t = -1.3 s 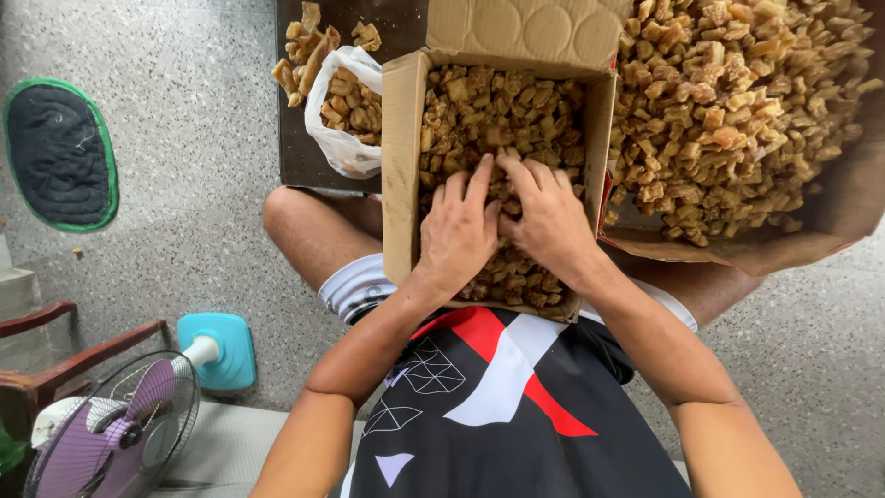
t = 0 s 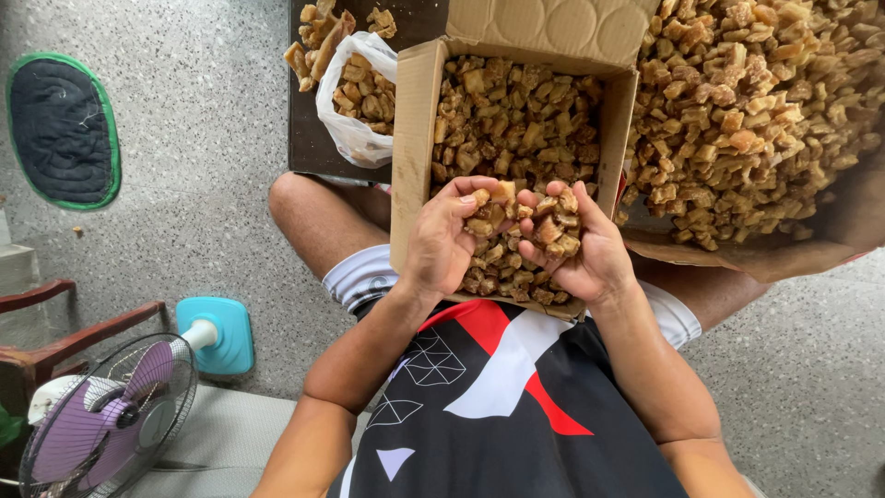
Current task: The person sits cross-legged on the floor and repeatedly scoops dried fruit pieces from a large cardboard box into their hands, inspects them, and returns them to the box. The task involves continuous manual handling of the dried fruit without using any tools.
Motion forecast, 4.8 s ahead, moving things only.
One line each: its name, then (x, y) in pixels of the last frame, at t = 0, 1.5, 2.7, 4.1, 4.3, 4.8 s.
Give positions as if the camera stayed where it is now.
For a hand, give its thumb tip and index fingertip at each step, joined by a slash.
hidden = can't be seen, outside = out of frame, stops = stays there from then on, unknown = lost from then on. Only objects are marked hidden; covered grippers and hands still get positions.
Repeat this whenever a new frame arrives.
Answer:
handful of dried fruit pieces: (528, 219) (803, 85) hidden hidden hidden hidden
left hand: (467, 198)/(490, 184) (489, 216)/(497, 199) (477, 211)/(491, 202) (487, 213)/(496, 185) (507, 222)/(498, 190) (517, 229)/(541, 203)
right hand: (585, 182)/(554, 188) (869, 70)/(866, 45) (520, 267)/(502, 200) (563, 183)/(533, 168) (560, 188)/(528, 172) (558, 187)/(525, 176)

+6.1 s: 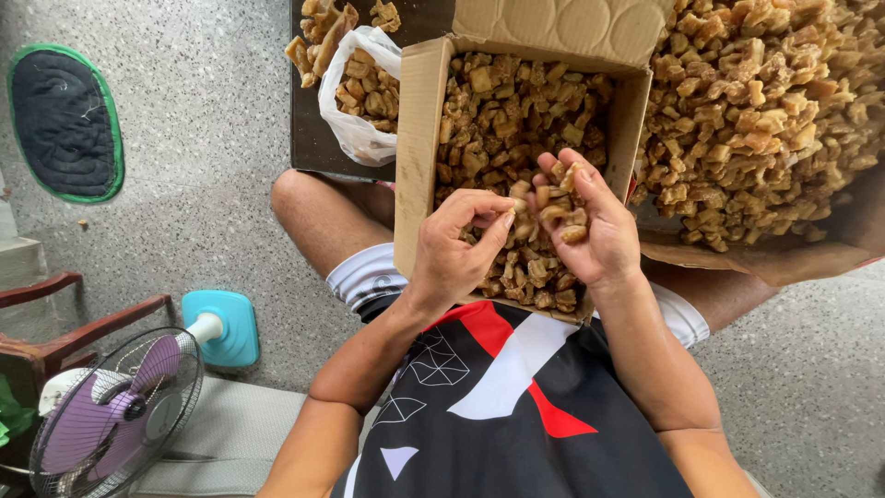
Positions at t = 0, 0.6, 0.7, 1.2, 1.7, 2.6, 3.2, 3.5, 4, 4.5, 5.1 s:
right hand: (586, 173)/(568, 155) (598, 164)/(577, 151) (602, 165)/(582, 154) (761, 110)/(779, 92) (519, 231)/(522, 173) (505, 224)/(508, 179) (572, 175)/(536, 173) (560, 188)/(545, 157) (560, 196)/(540, 176) (559, 204)/(537, 205) (596, 177)/(561, 173)

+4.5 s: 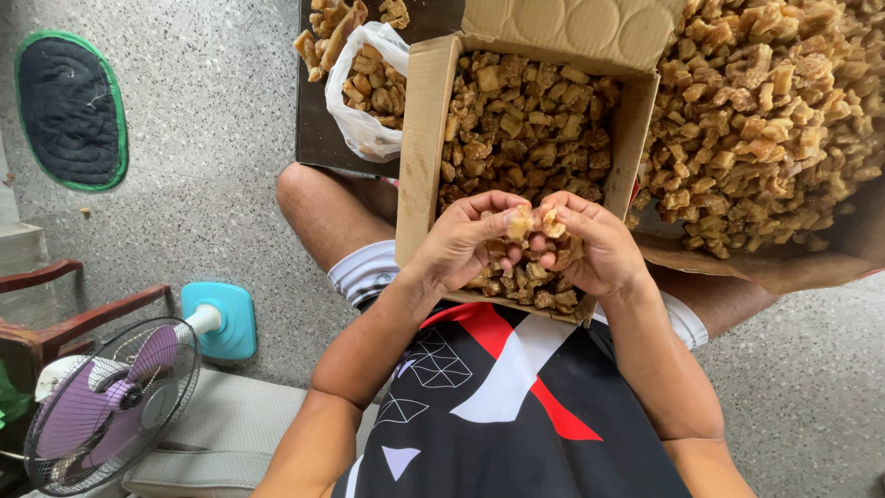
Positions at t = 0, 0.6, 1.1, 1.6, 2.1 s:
left hand: (510, 213)/(521, 206) (461, 186)/(503, 170) (519, 231)/(543, 214) (503, 278)/(511, 224) (508, 199)/(515, 180)
right hand: (566, 204)/(543, 205) (604, 178)/(569, 173) (583, 194)/(551, 192) (710, 152)/(771, 97) (571, 228)/(551, 186)

